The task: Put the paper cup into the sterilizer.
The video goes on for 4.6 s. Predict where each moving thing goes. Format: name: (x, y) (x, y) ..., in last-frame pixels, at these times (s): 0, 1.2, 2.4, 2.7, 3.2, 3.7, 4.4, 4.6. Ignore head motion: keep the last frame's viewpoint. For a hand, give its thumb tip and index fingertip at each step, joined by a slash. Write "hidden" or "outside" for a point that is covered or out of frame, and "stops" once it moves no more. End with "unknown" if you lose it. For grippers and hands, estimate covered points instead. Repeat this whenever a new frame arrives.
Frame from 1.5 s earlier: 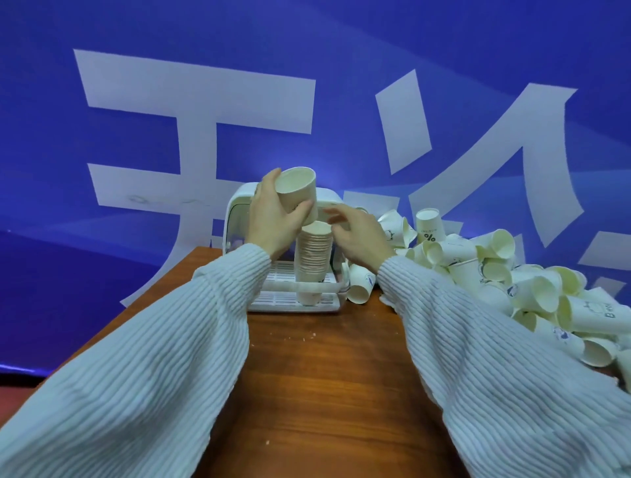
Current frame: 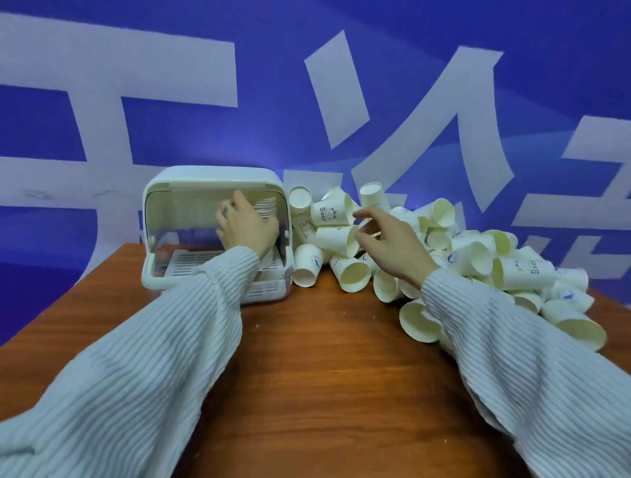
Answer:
white paper cup: hidden (478, 342) (204, 235) (228, 225) (271, 257) stops
white paper cup with dark lettering: (524, 273) (546, 346) (258, 256) (262, 265) hidden hidden hidden hidden
white paper cup: hidden hidden hidden hidden hidden (412, 292) (436, 294) (407, 271)
white paper cup: hidden hidden hidden hidden (432, 339) (444, 334) (491, 339) (485, 326)
left hand: (272, 219)/(240, 199) (473, 367)/(484, 312) (220, 239)/(184, 212) (242, 232)/(212, 204) (293, 263)/(257, 247) (395, 326)/(407, 302) (434, 312)/(419, 273) (414, 285)/(387, 237)
right hand: (360, 233)/(352, 216) (560, 348)/(573, 320) (252, 264)/(256, 245) (252, 238)/(266, 220) (334, 246)/(338, 229) (451, 320)/(434, 297) (481, 362)/(486, 309) (473, 341)/(477, 281)

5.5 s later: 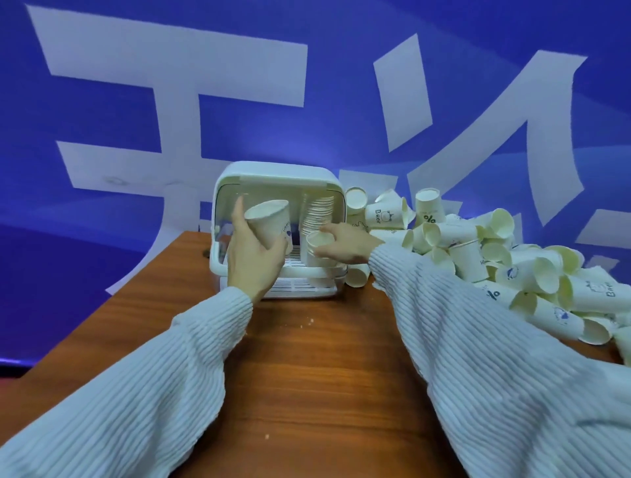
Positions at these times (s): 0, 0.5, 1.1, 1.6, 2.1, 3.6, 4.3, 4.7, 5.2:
white paper cup: (270, 225) (325, 218) (313, 244) (313, 244) (313, 244) hidden hidden hidden hidden
white printed paper cup: hidden hidden hidden (512, 306) (469, 292) (305, 211) (319, 233) (327, 246) (327, 246)
white paper cup with smiley print: hidden hidden hidden (605, 382) (558, 338) (318, 246) hidden hidden hidden
white paper cup: hidden hidden hidden hidden hidden hidden (434, 280) (436, 287) (368, 276)
left hand: (281, 238)/(240, 198) (329, 232)/(312, 200) (389, 259)/(375, 242) (509, 334)/(501, 295) (459, 309)/(448, 281) (302, 202)/(293, 180) (360, 262)/(351, 237) (408, 321)/(423, 266) (371, 300)/(359, 237)
right hand: (315, 251)/(322, 230) (331, 254)/(344, 217) (452, 287)/(460, 255) (622, 415)/(606, 348) (556, 369)/(576, 325) (317, 243)/(327, 203) (426, 292)/(435, 269) (444, 282)/(448, 267) (382, 273)/(415, 260)

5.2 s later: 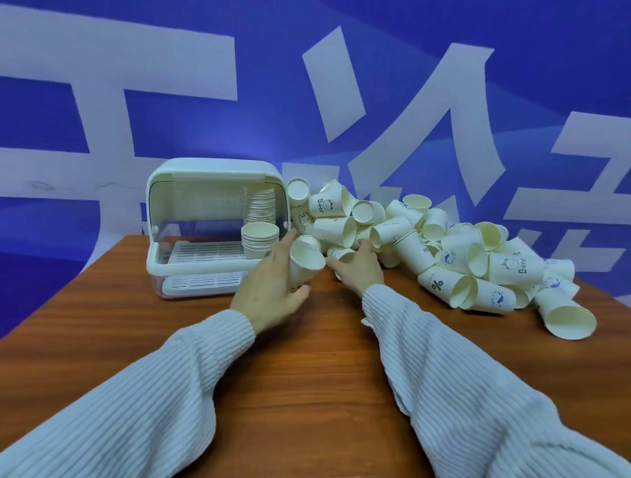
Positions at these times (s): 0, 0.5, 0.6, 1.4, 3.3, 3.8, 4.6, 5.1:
white paper cup: (305, 262) (249, 228) (230, 218) (196, 221) hidden hidden (260, 232) (260, 232)
white paper cup with bear print: (342, 260) (338, 254) (325, 235) (255, 236) hidden hidden hidden hidden
white paper cup: hidden hidden hidden hidden hidden (503, 340) (362, 247) (201, 215)
white paper cup with blue logo: hidden hidden hidden hidden outside outside (446, 234) (282, 207)
left hand: (309, 285)/(294, 226) (265, 231)/(227, 201) (250, 222)/(207, 194) (215, 225)/(175, 199) unknown
right hand: (325, 259)/(357, 245) (335, 246)/(355, 235) (321, 228)/(335, 213) (238, 248)/(254, 212) outside outside (464, 244)/(473, 215) (298, 216)/(302, 184)

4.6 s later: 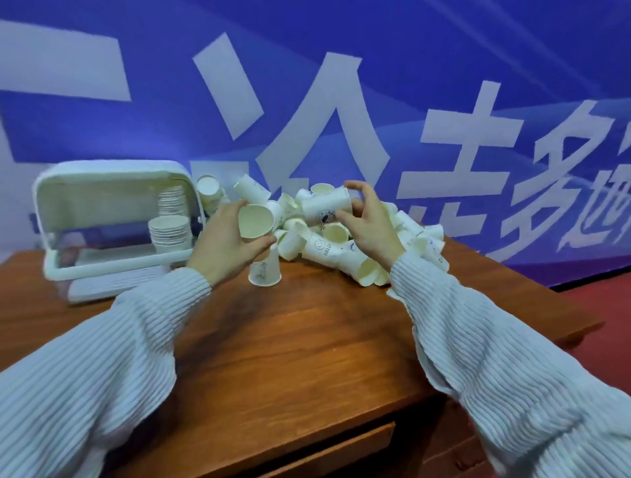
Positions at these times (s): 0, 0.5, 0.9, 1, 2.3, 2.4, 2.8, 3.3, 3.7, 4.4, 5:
white paper cup: (256, 224) (94, 209) (83, 214) (90, 214) (161, 221) (161, 221) (161, 221) (161, 221) (161, 221) hidden hidden
white paper cup with blue logo: (326, 207) (182, 198) (154, 206) (158, 217) hidden hidden hidden hidden hidden hidden hidden
white paper cup with cartoon drawing: (264, 267) (264, 267) (264, 267) (264, 267) (264, 267) (264, 269) (264, 279) (274, 251) (221, 217) (71, 212) (112, 177)
white paper cup with percent sign: hidden hidden hidden hidden (347, 260) (347, 260) (350, 262) (366, 267) (297, 239) (157, 201) (156, 217)
left hand: (275, 238)/(245, 202) (123, 219)/(73, 182) (109, 220)/(62, 187) (114, 219)/(68, 188) (279, 260)/(274, 229) (280, 265)/(278, 228) (270, 283)/(272, 251) (281, 262)/(253, 240) (235, 232)/(213, 204) (101, 224)/(55, 205) (133, 190)/(84, 158)
right hand: (340, 213)/(344, 189) (199, 205)/(200, 176) (173, 201)/(148, 189) (172, 210)/(149, 203) (331, 222)/(329, 213) (343, 228)/(342, 219) (344, 281)/(355, 250) (358, 274)/(363, 245) (295, 228)/(312, 209) (139, 190)/(161, 177) (156, 211)/(174, 187)

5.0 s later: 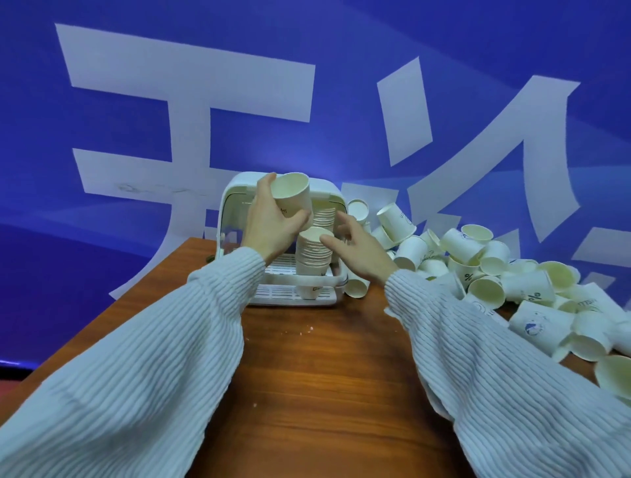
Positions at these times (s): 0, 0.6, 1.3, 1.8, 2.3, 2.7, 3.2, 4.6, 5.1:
white paper cup with cartoon drawing: (293, 197) (325, 239) (325, 239) (325, 239) (325, 239) (325, 239) hidden hidden hidden
white paper cup: hidden hidden hidden (578, 369) (527, 320) (391, 246) (273, 223) (262, 240) (294, 240)
white paper cup: hidden outside outside outside outside (480, 268) (331, 209) (300, 235) (342, 225)
left hand: (307, 211)/(274, 175) (333, 234)/(318, 223) (569, 388)/(561, 339) (585, 393)/(564, 324) (538, 336)/(509, 279) (398, 264)/(374, 218) (285, 234)/(261, 196) (281, 230)/(270, 229) (307, 248)/(298, 218)
right hand: (320, 235)/(336, 211) (385, 246)/(392, 230) outside/(598, 371) outside (593, 355)/(618, 311) (446, 271)/(464, 233) (318, 215)/(340, 180) (291, 238)/(312, 215) (339, 224)/(360, 208)

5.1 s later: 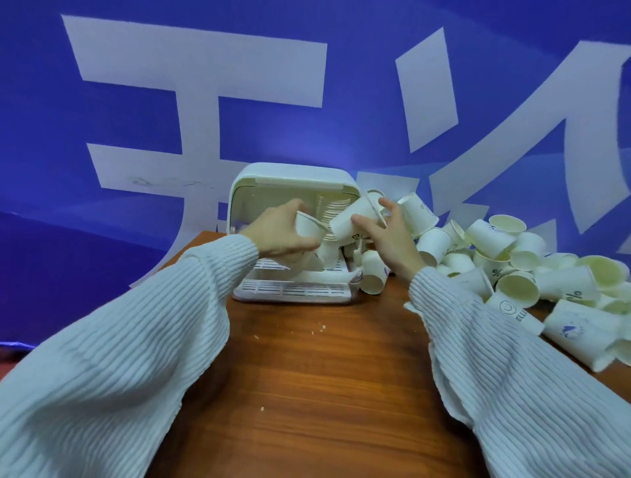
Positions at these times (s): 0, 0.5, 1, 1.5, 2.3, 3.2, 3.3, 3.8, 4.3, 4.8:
white paper cup: (306, 235) (367, 243) (334, 202) (302, 199) (346, 230) (349, 228) (349, 228) (349, 228) hidden hidden
white paper cup: (356, 219) (409, 211) (397, 202) (344, 224) hidden hidden hidden hidden hidden hidden
white HELLO smiley paper cup: (514, 315) (514, 315) (514, 315) (514, 315) (514, 315) (474, 319) (465, 313) (401, 255) (293, 206) (295, 208)
white paper cup with blue logo: hidden hidden hidden hidden hidden (500, 302) (502, 304) (479, 268) (348, 202) (343, 218)
left hand: (320, 242)/(310, 211) (380, 263)/(382, 221) (347, 192)/(330, 183) (314, 190)/(282, 171) (359, 227)/(335, 214) (502, 324)/(466, 285) (495, 313)/(456, 282) (429, 263)/(390, 228) (312, 203)/(268, 183) (310, 205)/(271, 182)
right hand: (353, 216)/(377, 199) (413, 206)/(437, 194) (394, 201)/(417, 185) (332, 234)/(344, 202) (345, 260)/(367, 206) (483, 339)/(493, 282) (481, 328)/(490, 282) (501, 281)/(514, 267) (365, 191)/(353, 184) (354, 222)/(338, 221)

